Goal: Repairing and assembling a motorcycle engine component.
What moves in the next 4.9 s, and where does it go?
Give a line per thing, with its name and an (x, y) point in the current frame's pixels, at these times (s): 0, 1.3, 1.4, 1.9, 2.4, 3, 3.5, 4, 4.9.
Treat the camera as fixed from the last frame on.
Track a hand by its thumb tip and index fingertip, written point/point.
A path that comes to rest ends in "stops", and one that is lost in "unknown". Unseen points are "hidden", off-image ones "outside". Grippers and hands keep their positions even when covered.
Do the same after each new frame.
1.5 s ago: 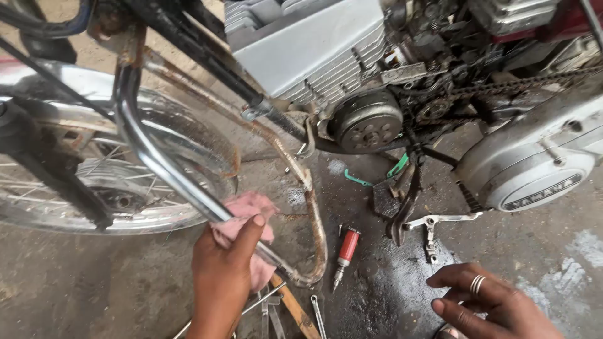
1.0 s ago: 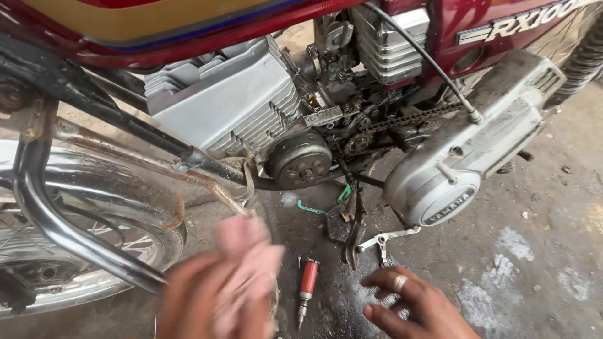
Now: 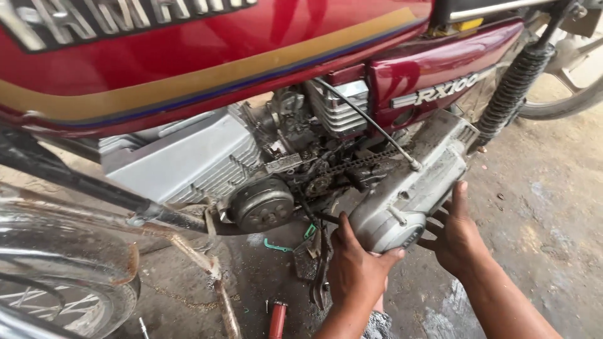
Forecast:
pink cloth rag: (379, 299) (363, 303) (360, 299) (320, 280) (297, 317) hidden hidden hidden hidden
silver ring spanner: hidden hidden hidden hidden hidden outside outside (421, 227) (292, 188)
silver Yamaha engine side cover: (410, 188) (408, 188) (407, 187) (371, 209) stops
left hand: (404, 253)/(336, 213) (373, 269)/(320, 219) (358, 258)/(317, 222) (323, 274)/(326, 262) (295, 290)/(303, 288) unknown
right hand: (465, 184)/(429, 196) (487, 186)/(487, 189) (463, 202)/(464, 193) (330, 320)/(322, 293) outside outside outside (431, 244)/(405, 244) (313, 210)/(301, 180)

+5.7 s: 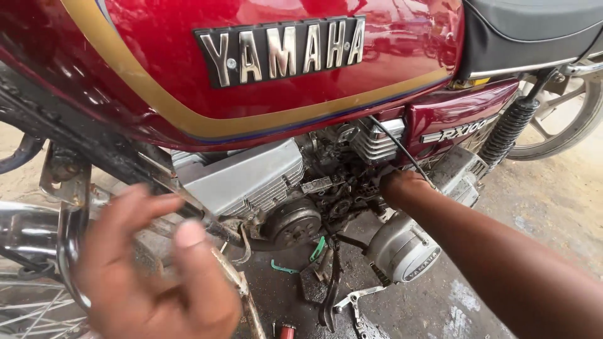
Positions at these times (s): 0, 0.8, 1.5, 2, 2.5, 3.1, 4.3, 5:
left hand: (190, 224)/(139, 200) (122, 239)/(58, 232) (109, 276)/(66, 217) (107, 255)/(63, 234) (71, 260)/(46, 231) (87, 279)/(71, 247) (111, 245)/(122, 247) (100, 264)/(94, 247)
right hand: (397, 200)/(394, 193) (398, 190)/(395, 181) (366, 190)/(380, 164) (362, 189)/(380, 162) (361, 189)/(374, 166) (359, 190)/(370, 163) stops

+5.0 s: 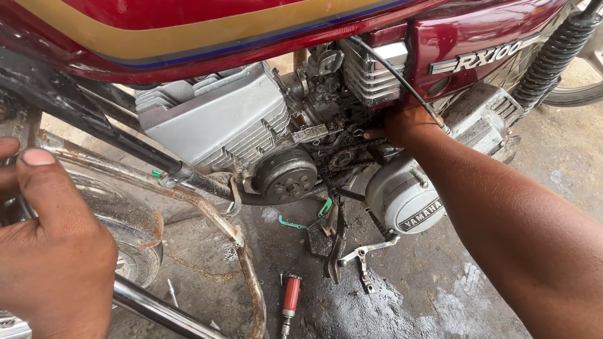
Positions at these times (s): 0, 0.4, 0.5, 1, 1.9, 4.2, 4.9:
left hand: (41, 191)/(36, 174) (42, 190)/(40, 172) (43, 194)/(44, 175) (46, 162)/(70, 191) (47, 165)/(73, 206) unknown
right hand: (364, 138)/(380, 100) (363, 139)/(381, 100) (363, 139)/(381, 97) (364, 139)/(378, 98) (363, 138)/(381, 91) (373, 136)/(392, 117) (367, 139)/(395, 125)

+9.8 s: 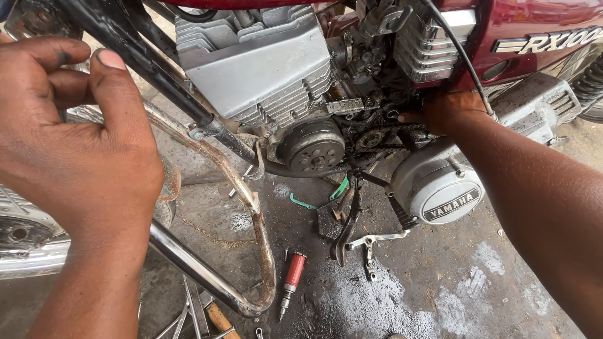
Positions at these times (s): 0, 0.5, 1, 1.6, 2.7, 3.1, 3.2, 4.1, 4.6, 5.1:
left hand: (96, 93)/(92, 82) (99, 91)/(93, 79) (95, 91)/(90, 80) (99, 94)/(94, 81) (151, 112)/(135, 88) (276, 139)/(258, 125) (307, 166)/(290, 152) (324, 169)/(305, 126) (321, 169)/(303, 130) (320, 168)/(301, 131)

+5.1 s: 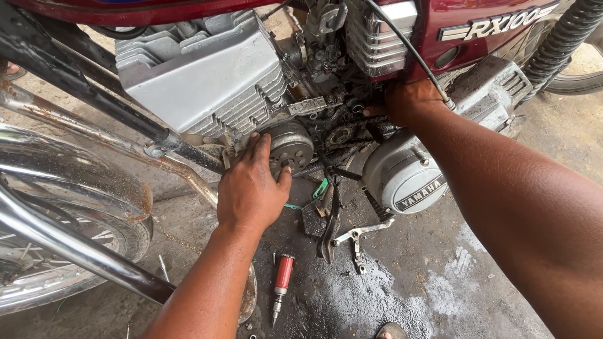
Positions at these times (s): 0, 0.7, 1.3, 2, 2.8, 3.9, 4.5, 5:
right hand: (364, 115)/(393, 91) (366, 114)/(398, 99) (367, 115)/(398, 104) (365, 115)/(394, 89) stops

